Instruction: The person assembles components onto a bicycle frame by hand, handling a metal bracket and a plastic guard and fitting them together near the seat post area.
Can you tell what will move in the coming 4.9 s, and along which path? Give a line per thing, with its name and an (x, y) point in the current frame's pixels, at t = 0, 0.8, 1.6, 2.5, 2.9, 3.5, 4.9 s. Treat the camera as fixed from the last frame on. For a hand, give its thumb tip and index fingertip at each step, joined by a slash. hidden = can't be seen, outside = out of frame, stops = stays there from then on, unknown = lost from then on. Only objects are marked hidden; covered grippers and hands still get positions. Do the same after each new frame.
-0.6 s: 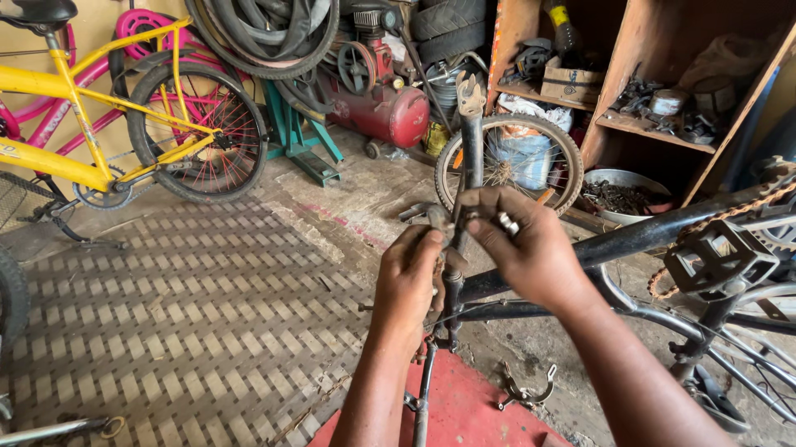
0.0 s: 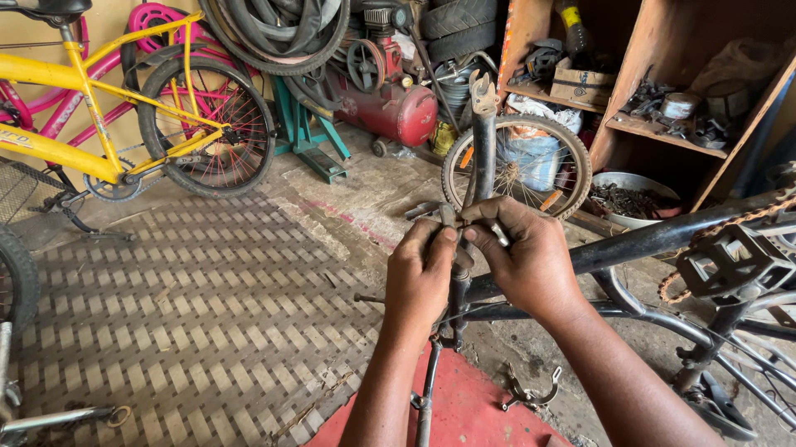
silver caliper brake: (446, 248) (450, 250) (446, 251) (439, 272) (412, 277) (403, 255) (390, 257)
small silver wrench: (500, 233) (506, 234) (496, 253) (491, 241) (477, 242) (446, 285) (462, 249)
left hand: (450, 229)/(458, 237) (455, 234)/(462, 233) (451, 229)/(457, 230) (431, 223)/(445, 225) (313, 209)/(365, 185) (400, 225)/(346, 204) (307, 227)/(335, 204)
right hand: (468, 231)/(470, 216) (469, 234)/(471, 224) (467, 245)/(470, 234) (465, 231)/(466, 222) (456, 237)/(448, 256) (422, 274)/(424, 249) (423, 267)/(432, 253)

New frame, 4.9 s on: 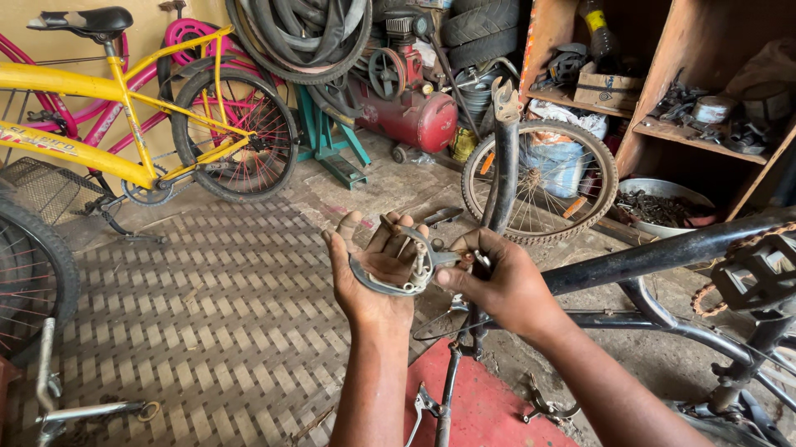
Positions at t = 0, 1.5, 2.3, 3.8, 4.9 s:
silver caliper brake: (408, 267) (450, 289) (435, 311) hidden hidden
dark rusty caliper brake: (547, 406) (547, 406) (495, 366) (484, 236) (235, 408)
left hand: (326, 237)/(354, 214) (482, 300)/(448, 241) (458, 308)/(435, 256) (494, 255)/(486, 229) (260, 429)/(235, 404)
right hand: (441, 278)/(451, 263) (550, 373)/(544, 362) (512, 376)/(512, 372) (495, 237)/(499, 233) (218, 331)/(223, 332)

